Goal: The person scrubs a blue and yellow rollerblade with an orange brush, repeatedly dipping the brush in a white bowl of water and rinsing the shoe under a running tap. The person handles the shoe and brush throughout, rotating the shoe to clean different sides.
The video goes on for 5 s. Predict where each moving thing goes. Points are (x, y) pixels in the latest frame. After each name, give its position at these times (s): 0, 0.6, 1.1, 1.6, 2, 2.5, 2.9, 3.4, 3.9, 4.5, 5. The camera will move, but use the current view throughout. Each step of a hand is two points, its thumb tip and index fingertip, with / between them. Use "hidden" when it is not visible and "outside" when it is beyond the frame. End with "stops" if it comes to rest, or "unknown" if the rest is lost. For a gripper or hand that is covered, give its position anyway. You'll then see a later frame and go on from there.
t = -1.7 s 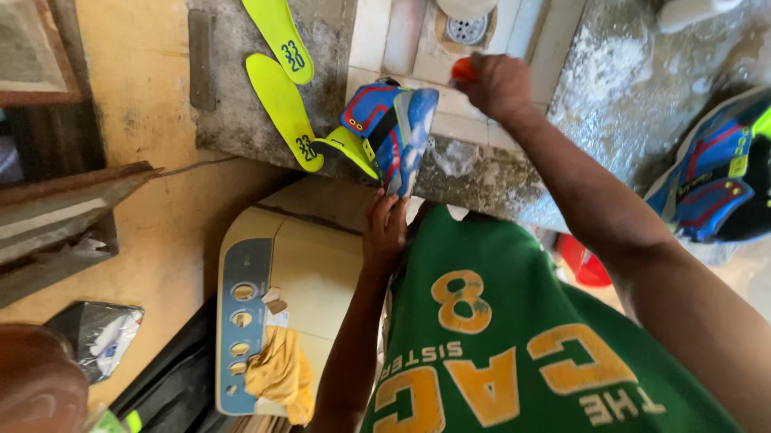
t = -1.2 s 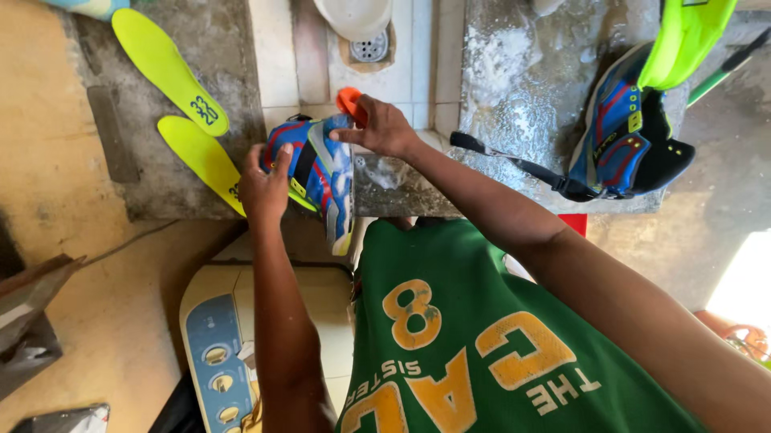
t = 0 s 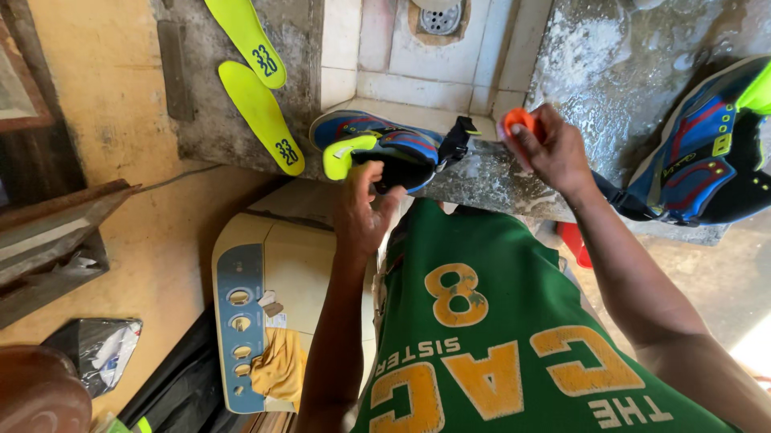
blue and yellow high-top shoe: (379, 150) (380, 159) (380, 165) (374, 192) (373, 190) (376, 181) (357, 199) (348, 163) (372, 171) (268, 155) (287, 146)
orange scrub brush: (518, 132) (605, 119) (588, 121) (392, 160) (422, 152) (465, 59) (343, 156) (383, 146) (383, 78) (571, 149) outside
left hand: (404, 190)/(379, 165) (395, 193)/(363, 161) (415, 192)/(394, 165) (413, 204)/(399, 180) (401, 202)/(387, 179) (382, 199)/(369, 177) (374, 195)/(362, 174) (361, 192)/(351, 170) (376, 212)/(371, 183) (320, 194)/(312, 158) (315, 167)/(283, 134)
right hand: (516, 130)/(529, 130) (596, 118)/(622, 115) (578, 127)/(599, 124) (399, 176)/(398, 153) (431, 172)/(435, 158) (461, 70)/(473, 70) (359, 181)/(367, 158) (378, 160)/(392, 150) (364, 92)/(396, 73) (546, 176)/(579, 149) (667, 222)/(723, 217)

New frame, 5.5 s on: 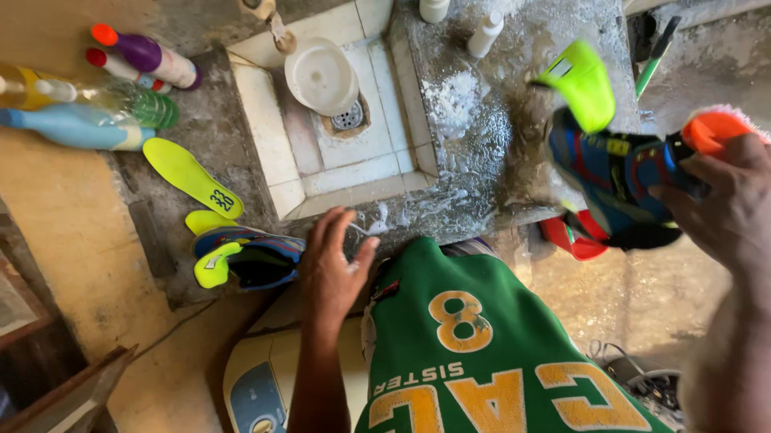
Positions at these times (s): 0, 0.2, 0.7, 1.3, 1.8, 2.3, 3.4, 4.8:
blue and yellow high-top shoe: (617, 174) (553, 204) (372, 187) (349, 210) (330, 214) (310, 189) (291, 194) (328, 240)
orange scrub brush: (720, 130) (650, 145) (448, 64) (362, 141) (305, 58) (263, 67) (337, 183) (339, 179)
left hand: (375, 237)/(351, 209) (461, 249)/(443, 207) (372, 207)/(368, 194) (315, 273)/(330, 233) (314, 221)/(322, 235) (284, 184)/(294, 211) (250, 194)/(260, 196) (320, 263)/(312, 273)
right hand: (657, 194)/(684, 177) (603, 218)/(601, 186) (435, 170)/(430, 116) (372, 209)/(349, 161) (311, 91)/(318, 85) (269, 81)/(275, 68) (340, 175)/(353, 168) (342, 181)/(351, 183)

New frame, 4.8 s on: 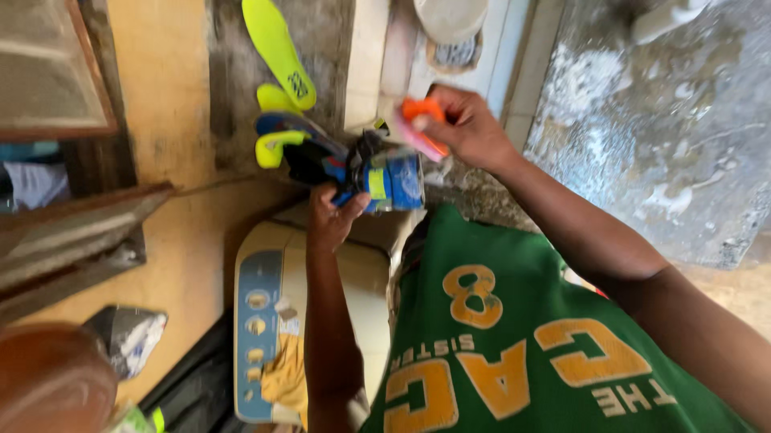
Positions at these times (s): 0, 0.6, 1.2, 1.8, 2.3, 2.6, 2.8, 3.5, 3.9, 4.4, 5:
blue and yellow high-top shoe: (379, 178) (350, 203) (356, 214) (383, 208) (518, 225) (646, 181) (633, 181) stops
orange scrub brush: (420, 125) (387, 170) (377, 168) (386, 198) (666, 190) outside (752, 262) (531, 192) (506, 203) (499, 186) (461, 152)
left hand: (364, 198)/(353, 203) (315, 229)/(315, 226) (323, 245)/(318, 244) (356, 232)/(339, 223) (506, 296)/(490, 263) (635, 251)/(629, 245) (614, 267)/(636, 241) (365, 190)/(360, 162) (380, 204)/(355, 208) (330, 197)/(304, 182) (325, 189)/(311, 176)
right hand: (423, 130)/(430, 134) (383, 167)/(387, 166) (367, 168)/(371, 169) (367, 225)/(376, 202) (684, 180)/(672, 192) (770, 242)/(770, 248) (751, 278)/(752, 279) (525, 210)/(547, 204) (500, 220)/(517, 207) (492, 205)/(511, 193) (459, 167)/(466, 147)

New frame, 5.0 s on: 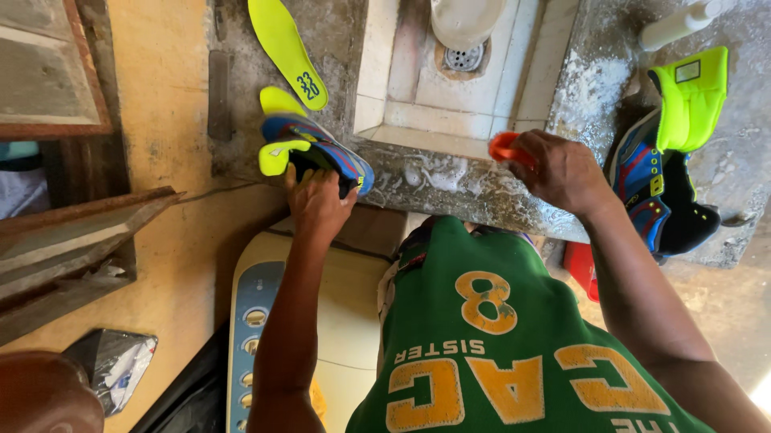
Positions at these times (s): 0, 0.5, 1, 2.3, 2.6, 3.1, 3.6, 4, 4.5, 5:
blue and yellow high-top shoe: (316, 156) (348, 165) (367, 127) (331, 159) (261, 152) (247, 144) stops
blue and yellow high-top shoe: (663, 178) (663, 178) (663, 178) (663, 178) (663, 178) (663, 178) (663, 178) (661, 184) (631, 182) (586, 149)
orange scrub brush: (510, 149) outside (456, 12) (454, 111) (493, 139) (516, 169) (615, 155) (719, 168) (685, 188) (654, 194)
left hand: (356, 189)/(341, 176) (346, 171)/(330, 163) (376, 116)/(350, 112) (338, 173)/(316, 156) (282, 176)/(251, 164) (286, 182)/(271, 174) (444, 173)/(429, 148) (651, 269)/(690, 241) (622, 258)/(614, 230) (625, 188)/(630, 174)
right hand: (508, 164)/(514, 143) (451, 5)/outside (439, 16)/(438, 8) (443, 114)/(453, 121) (484, 136)/(493, 142) (521, 174)/(534, 161) (644, 160)/(653, 152) (749, 173)/(760, 173) (739, 193)/(730, 191) (689, 184)/(640, 176)

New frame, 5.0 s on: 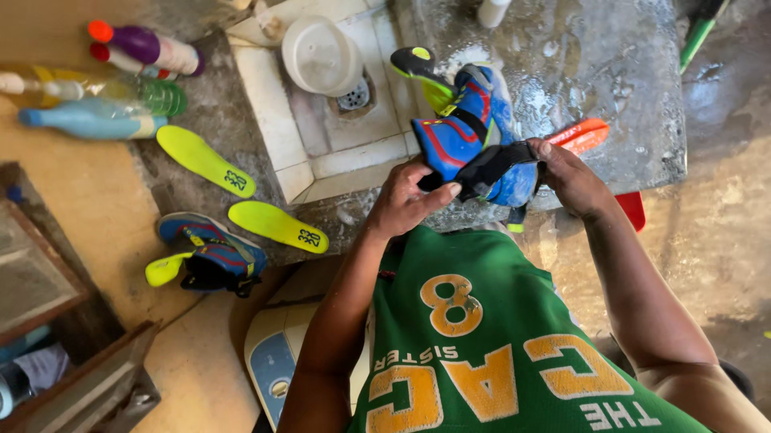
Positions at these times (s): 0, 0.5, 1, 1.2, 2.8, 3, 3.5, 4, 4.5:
blue and yellow high-top shoe: (473, 135) (366, 141) (318, 190) (325, 205) (268, 215) (261, 215) (247, 218) (242, 216) (250, 225)
white plastic bowl: (322, 55) (322, 55) (322, 55) (322, 55) (322, 55) (312, 57) (322, 49) (269, 80) (283, 57)
left hand: (455, 189)/(457, 174) (374, 248)/(364, 217) (284, 219)/(302, 197) (276, 224)/(294, 198) (316, 187)/(289, 171) (310, 185)/(278, 168) (290, 184)/(257, 172) (284, 182)/(254, 168) (297, 192)/(264, 180)
right hand: (544, 143)/(515, 146) (400, 165)/(381, 143) (352, 214)/(318, 175) (362, 214)/(337, 197) (274, 7)/(269, 10) (251, 25)/(246, 29) (311, 89)/(307, 76) (253, 46)/(252, 43) (292, 79)/(292, 72)

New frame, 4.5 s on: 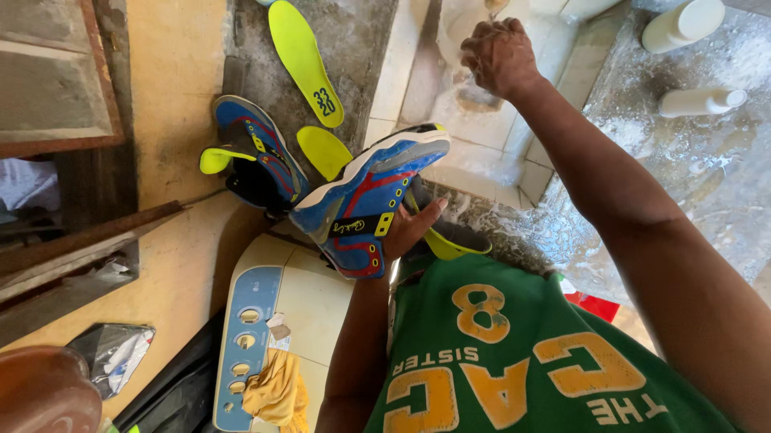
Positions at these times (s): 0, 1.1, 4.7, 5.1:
blue and yellow high-top shoe: (367, 198) (397, 201) (429, 224) (432, 226)
white plastic bowl: (472, 36) (493, 41) stops
left hand: (445, 202)/(416, 169) (463, 223)/(462, 187) (476, 217)/(481, 206) (475, 217)/(479, 209)
right hand: (464, 62)/(466, 54) (528, 229)/(535, 228) unknown

